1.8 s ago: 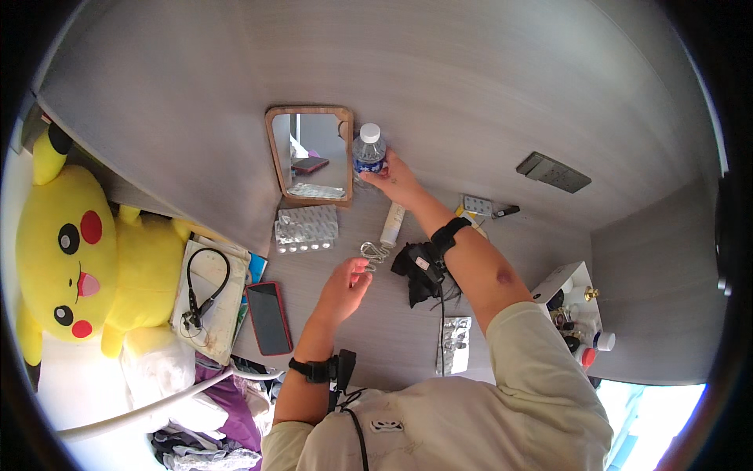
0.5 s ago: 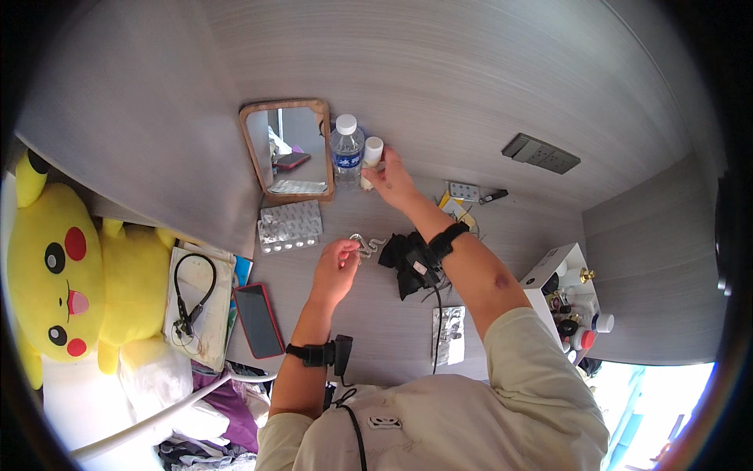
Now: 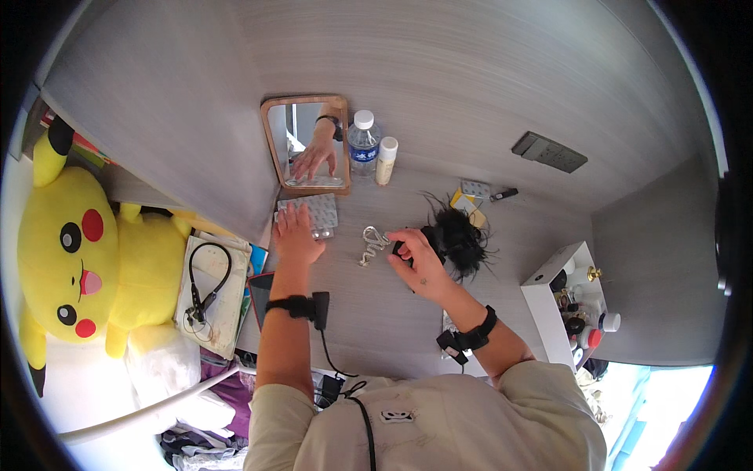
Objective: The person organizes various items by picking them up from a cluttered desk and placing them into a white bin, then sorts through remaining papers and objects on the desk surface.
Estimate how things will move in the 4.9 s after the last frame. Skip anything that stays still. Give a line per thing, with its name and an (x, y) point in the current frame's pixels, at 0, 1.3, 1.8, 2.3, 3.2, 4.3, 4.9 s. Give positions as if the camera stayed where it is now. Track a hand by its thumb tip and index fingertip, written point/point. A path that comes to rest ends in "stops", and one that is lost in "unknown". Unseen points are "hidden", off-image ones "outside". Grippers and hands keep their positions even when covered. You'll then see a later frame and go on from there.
stack of silver blister packs: (307, 215) (428, 322) (433, 356) hidden hidden hidden hidden
silver metal hair clip: (373, 245) (373, 245) (373, 245) (373, 245) (373, 245) (375, 239) (325, 218)
left hand: (317, 235)/(302, 204) (409, 319)/(401, 262) (409, 327)/(385, 284) (341, 331)/(350, 311) (378, 369)/(392, 345) (363, 233)/(352, 220) (321, 216)/(315, 213)
right hand: (391, 260)/(392, 239) (448, 336)/(446, 308) (439, 367)/(457, 330) unknown

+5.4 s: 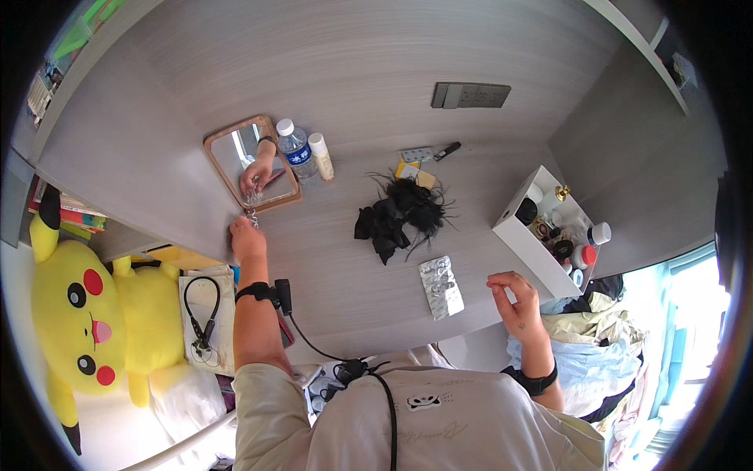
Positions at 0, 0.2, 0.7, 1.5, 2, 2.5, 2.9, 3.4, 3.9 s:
black fabric hair bow: (380, 228) (380, 228) (380, 228) (343, 215) (271, 227) (277, 229) (277, 229) (277, 229) hidden
black feathered hair clip: (416, 206) (416, 206) (416, 206) (416, 206) (416, 206) (416, 206) (414, 215) (288, 236) (282, 233)
left hand: (254, 226)/(248, 220) (253, 222)/(246, 219) (250, 227)/(246, 216) (344, 228)/(344, 218) (267, 237)/(270, 231) (403, 222)/(407, 205) (411, 218)/(416, 202) (285, 232)/(292, 228) (281, 235)/(292, 219)
right hand: (497, 288)/(492, 280) (498, 290)/(493, 282) (498, 290)/(494, 283) (505, 291)/(500, 284) (498, 288)/(494, 280) (503, 291)/(500, 284) (509, 300)/(506, 293) (496, 296)/(493, 290) (490, 299)/(486, 292)

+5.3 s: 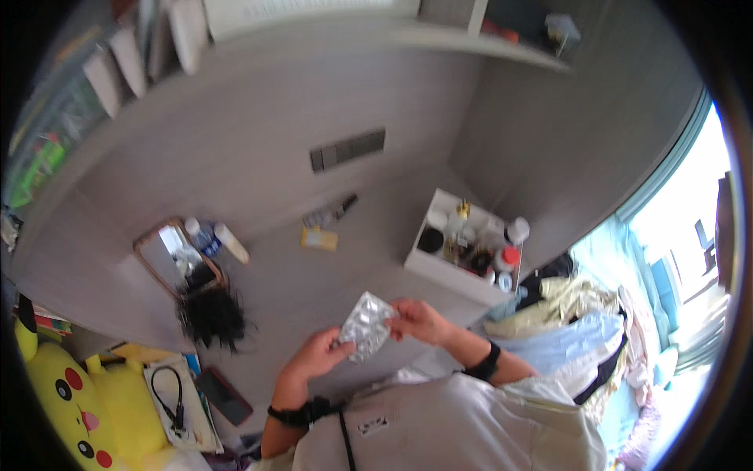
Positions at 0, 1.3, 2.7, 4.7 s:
large silver foil blister pack: (366, 326) outside hidden hidden
flat yellow packet: (319, 239) (319, 239) (318, 236) (301, 378)
left hand: (350, 348)/(351, 341) (293, 374)/(292, 357) (305, 393)/(303, 384) (295, 372)/(296, 362)
right hand: (388, 323)/(380, 315) outside (324, 248)/(321, 242) (343, 230)/(339, 223)

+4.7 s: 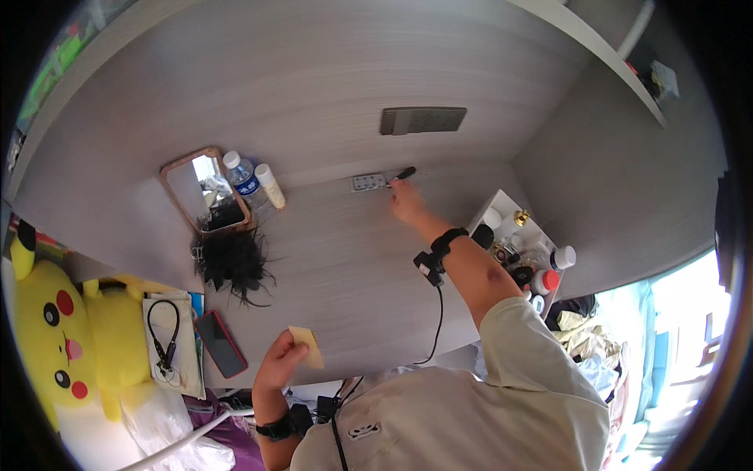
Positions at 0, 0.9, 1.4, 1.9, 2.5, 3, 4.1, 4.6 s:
flat yellow packet: (307, 346) (302, 357) (304, 354) (326, 302) (404, 306) (503, 257) (482, 265) (482, 265)
small pill blister pack: (368, 181) (376, 184) (380, 185) (330, 274) (411, 291) (507, 237) hidden hidden
small black nail clipper: (404, 174) (387, 182) (383, 188) (342, 294) (414, 326) hidden hidden hidden
white bin of cosmetics: (515, 247) (515, 247) (515, 247) (515, 247) (515, 247) (515, 247) (515, 247) (493, 253)
left hand: (303, 339)/(306, 328) (301, 359)/(303, 346) (303, 356)/(305, 345) (322, 302)/(328, 288) (399, 312)/(398, 299) (474, 288)/(466, 256) (460, 295)/(454, 278) (485, 286)/(449, 273)
right hand: (387, 199)/(385, 190) (390, 188)/(388, 177) (396, 192)/(394, 183) (337, 306)/(336, 289) (402, 322)/(404, 300) (492, 272)/(495, 250) (565, 252)/(565, 244) (544, 275)/(551, 255)

